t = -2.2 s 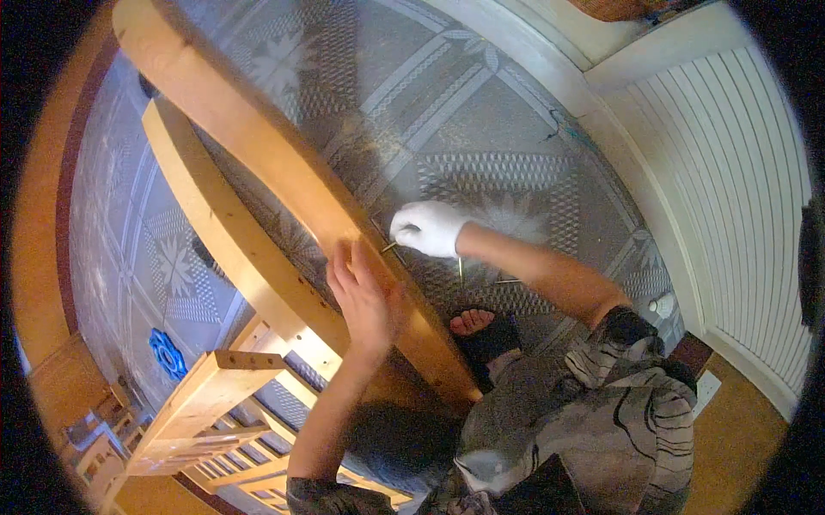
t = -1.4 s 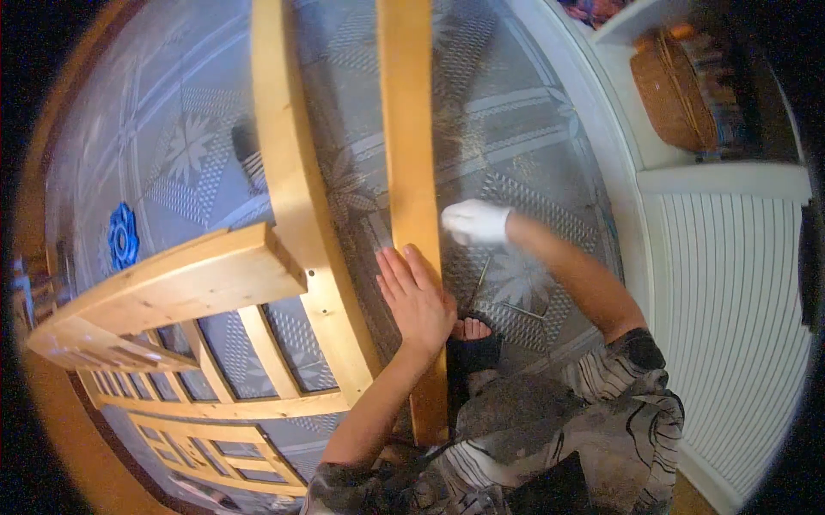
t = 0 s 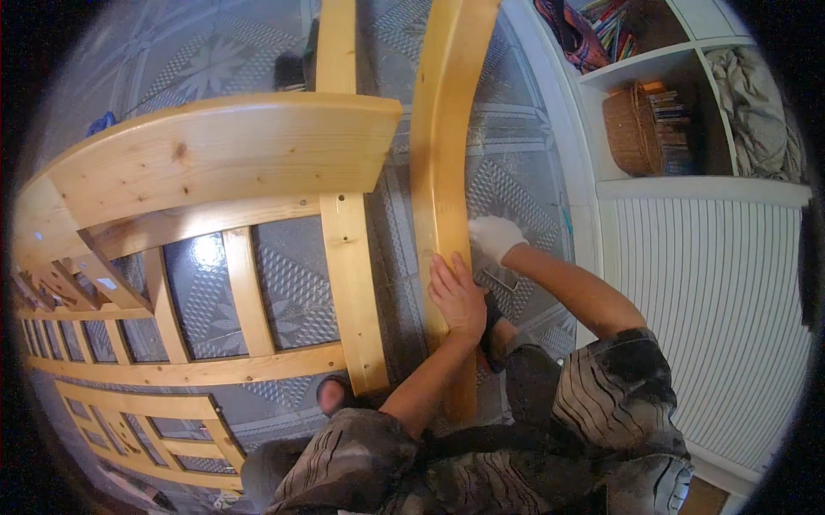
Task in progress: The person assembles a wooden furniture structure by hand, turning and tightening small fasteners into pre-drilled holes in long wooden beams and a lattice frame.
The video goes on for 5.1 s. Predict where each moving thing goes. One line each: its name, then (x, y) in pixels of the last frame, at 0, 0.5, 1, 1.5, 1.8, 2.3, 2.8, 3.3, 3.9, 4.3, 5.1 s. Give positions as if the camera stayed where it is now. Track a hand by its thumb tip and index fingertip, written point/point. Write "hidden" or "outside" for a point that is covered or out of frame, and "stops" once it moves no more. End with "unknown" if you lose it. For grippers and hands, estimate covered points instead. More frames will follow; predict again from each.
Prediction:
curved wooden beam: (440, 180) (439, 184) (428, 169) (419, 135) (417, 137) (422, 144) (412, 144) (423, 150) (419, 148) (428, 150) (425, 151)
left hand: (471, 282)/(453, 255) (464, 312)/(448, 282) (470, 264)/(471, 245) (452, 250)/(448, 243) (446, 253)/(441, 248) (444, 250)/(442, 246) (435, 243)/(435, 239) (445, 251)/(441, 244) (441, 246)/(441, 241) (446, 255)/(443, 247) (446, 257)/(446, 245)
right hand: (473, 236)/(470, 231) (466, 259)/(464, 255) (473, 241)/(458, 256) (467, 242)/(457, 255) (466, 246)/(459, 252) (465, 242)/(457, 247) (461, 245)/(456, 245) (458, 244)/(451, 241) (457, 242)/(452, 235) (466, 242)/(459, 239) (468, 245)/(461, 240)

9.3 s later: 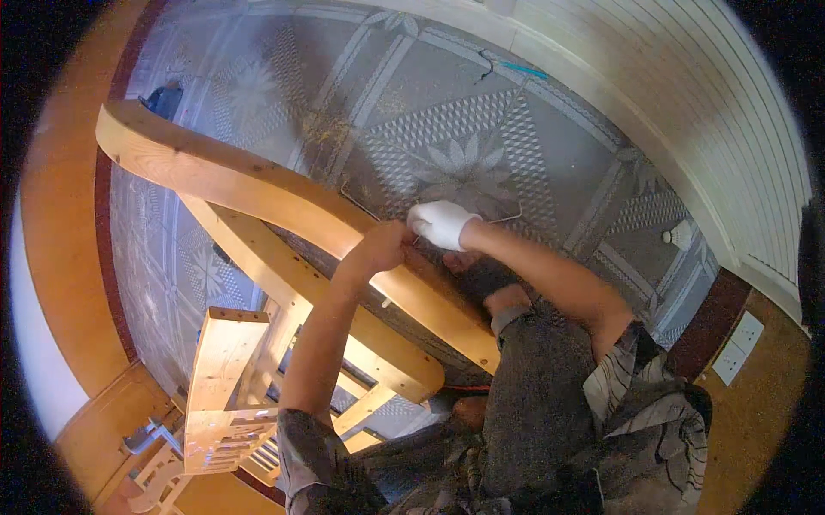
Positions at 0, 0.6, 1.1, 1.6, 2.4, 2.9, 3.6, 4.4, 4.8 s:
long brass bolt: (414, 236) (415, 235) (415, 235) (416, 238) (418, 237) (417, 234) (419, 237) (429, 207) hidden
left hand: (412, 254)/(406, 244) (410, 247)/(410, 241) (411, 255)/(406, 246) (410, 252)/(407, 243) (410, 251)/(406, 242) (412, 250)/(407, 247) (414, 252)/(405, 239) (411, 214)/(405, 208) (383, 267)/(381, 256)
right hand: (418, 227)/(416, 222) (420, 228)/(421, 225) (419, 225)/(420, 220) (416, 228)/(422, 224) (417, 223)/(431, 225) (419, 221)/(430, 223) (418, 221)/(430, 224) (428, 190)/(437, 190) (435, 192)/(434, 186)

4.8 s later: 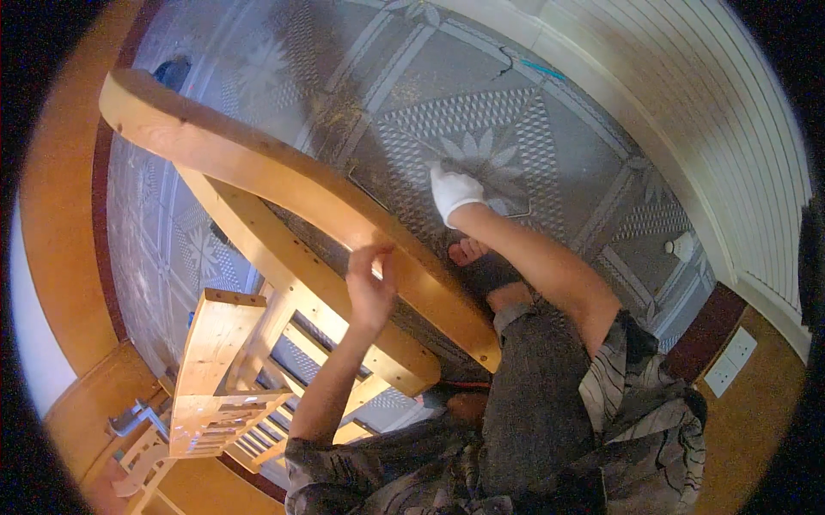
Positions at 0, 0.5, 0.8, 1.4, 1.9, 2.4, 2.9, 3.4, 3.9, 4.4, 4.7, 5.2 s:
curved wooden beam: (320, 198) (327, 201) (344, 191) (358, 204) (342, 196) (318, 189) (311, 175) (310, 182) (306, 195) (264, 181) (259, 142) (253, 87)
left hand: (389, 257)/(388, 246) (440, 325)/(434, 307) (485, 321)/(460, 301) (503, 313)/(471, 291) (504, 310)/(475, 286) (490, 283)/(463, 268) (424, 245)/(416, 242) (414, 277)/(448, 264) (405, 276)/(431, 269) (351, 217)/(386, 203) (361, 176)/(389, 168) (384, 138)/(375, 144)
right hand: (444, 186)/(443, 179) (458, 163)/(469, 137) (402, 291)/(406, 224) (411, 279)/(392, 214) (401, 272)/(383, 205) (381, 249)/(359, 184) (346, 194)/(327, 136) (339, 172)/(334, 124) (327, 187)/(316, 142) (384, 226)/(403, 195) (433, 225)/(436, 190) (433, 116)/(430, 111)

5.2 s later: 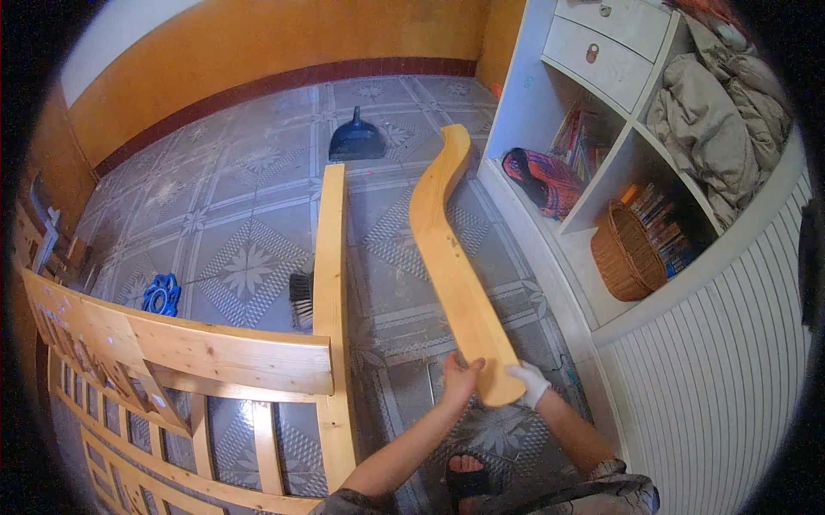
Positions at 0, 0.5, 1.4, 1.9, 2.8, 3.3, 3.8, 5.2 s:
curved wooden beam: (441, 251) (447, 228) (440, 234) (440, 234) (440, 234) (440, 234) (440, 234) hidden
bunch of long metal bolts: hidden hidden hidden hidden (520, 400) (446, 370) (435, 384) hidden
left hand: (478, 360)/(458, 356) (445, 418)/(444, 408) (296, 438)/(276, 421) (241, 440)/(242, 427) (343, 473)/(344, 466) (346, 484)/(346, 478) (360, 484)/(355, 479) unknown
right hand: (507, 368)/(502, 362) (511, 291)/(503, 293) (281, 349)/(272, 339) (289, 356)/(295, 337) (525, 412)/(522, 403) (448, 380)/(460, 375) (438, 391)/(445, 383) (171, 464)/(192, 466)

